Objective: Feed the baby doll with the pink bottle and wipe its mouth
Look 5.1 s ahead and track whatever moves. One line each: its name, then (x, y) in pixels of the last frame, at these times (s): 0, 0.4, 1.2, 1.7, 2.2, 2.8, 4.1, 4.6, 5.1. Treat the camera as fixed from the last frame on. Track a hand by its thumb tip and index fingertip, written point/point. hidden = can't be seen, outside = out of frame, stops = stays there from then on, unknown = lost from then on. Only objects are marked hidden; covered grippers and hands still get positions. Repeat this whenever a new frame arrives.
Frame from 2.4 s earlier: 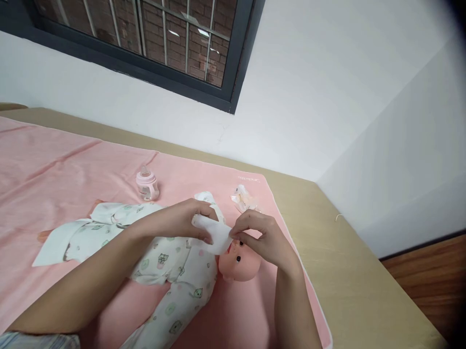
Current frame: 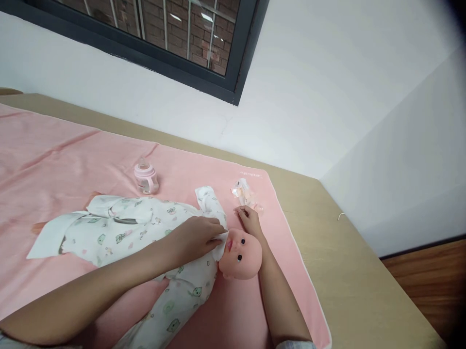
left hand: (216, 237)/(211, 244) (215, 236)/(226, 240) (214, 231)/(230, 236) (212, 230)/(228, 235) (214, 241)/(228, 248) (216, 237)/(228, 244) (220, 247)/(225, 250) (219, 244)/(223, 247) (221, 238)/(222, 241)

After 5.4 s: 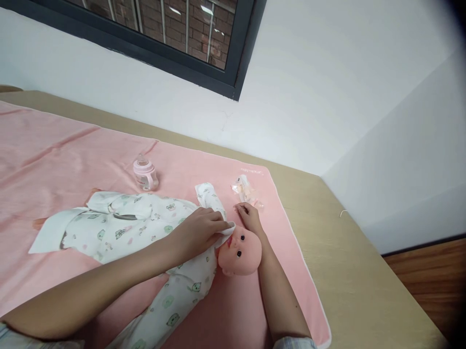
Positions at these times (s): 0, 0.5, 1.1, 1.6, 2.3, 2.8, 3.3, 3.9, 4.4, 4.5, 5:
white tissue: (226, 234) (226, 236) (227, 241) (216, 212) (213, 212) (233, 210) (247, 186) (243, 186) stops
pink baby bottle: (146, 174) (146, 174) (146, 174) (146, 174) (146, 174) (146, 174) (146, 174) (146, 174) (150, 175) (150, 175) (155, 165)
clear bottle cap: (260, 205) (260, 205) (260, 205) (260, 205) (260, 205) (260, 205) (260, 205) (260, 205) (262, 206) (262, 206) (279, 201)
left hand: (220, 232)/(227, 234) (216, 230)/(224, 237) (218, 236)/(223, 243) (206, 213)/(220, 216) (198, 211)/(211, 217) (159, 180)/(173, 178) (81, 146)/(105, 148) (128, 166)/(128, 154) (141, 180)/(146, 163) (142, 180)/(146, 164) (150, 168)/(150, 151)
right hand: (239, 206)/(235, 207) (239, 206)/(235, 207) (239, 206)/(235, 207) (239, 206)/(235, 207) (216, 221)/(212, 201) (233, 200)/(236, 186) (249, 182)/(247, 180) (260, 192)/(260, 188) (256, 207)/(266, 199) (256, 207)/(267, 200) (274, 200)/(284, 196)

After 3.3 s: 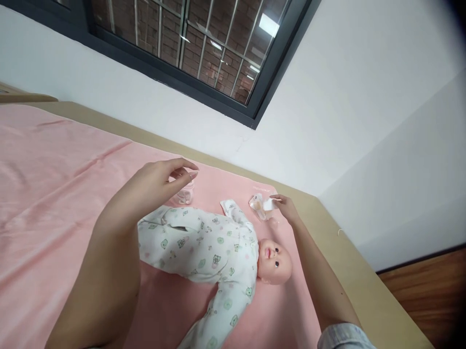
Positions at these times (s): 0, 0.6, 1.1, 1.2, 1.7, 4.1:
pink baby bottle: (183, 188) (183, 188) (186, 189) (186, 189) (193, 180) (281, 225)
clear bottle cap: (273, 224) (273, 224) (276, 222) (276, 222) (295, 218) (294, 218)
left hand: (196, 173)/(198, 173) (185, 183)/(179, 171) (187, 194)/(188, 179) (187, 194)/(188, 179) (199, 185)/(198, 170) unknown
right hand: (274, 201)/(270, 199) (279, 209)/(276, 206) (274, 223)/(281, 216) (274, 223)/(281, 217) (293, 217)/(299, 214) (290, 249)/(296, 238)

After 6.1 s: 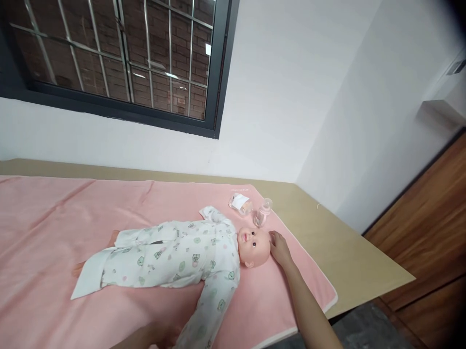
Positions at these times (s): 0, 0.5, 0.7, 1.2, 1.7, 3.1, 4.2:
pink baby bottle: (260, 215) (260, 215) (260, 215) (261, 216) (262, 203) (175, 200) (169, 207)
clear bottle cap: (267, 205) (267, 205) (267, 205) (269, 202) (275, 192) (264, 214) (266, 213)
right hand: (270, 240)/(269, 232) (276, 223)/(280, 211) (273, 204)/(276, 195) (262, 209)/(269, 194) (265, 197)/(276, 182) (262, 216)/(264, 208) (266, 210)/(267, 208)

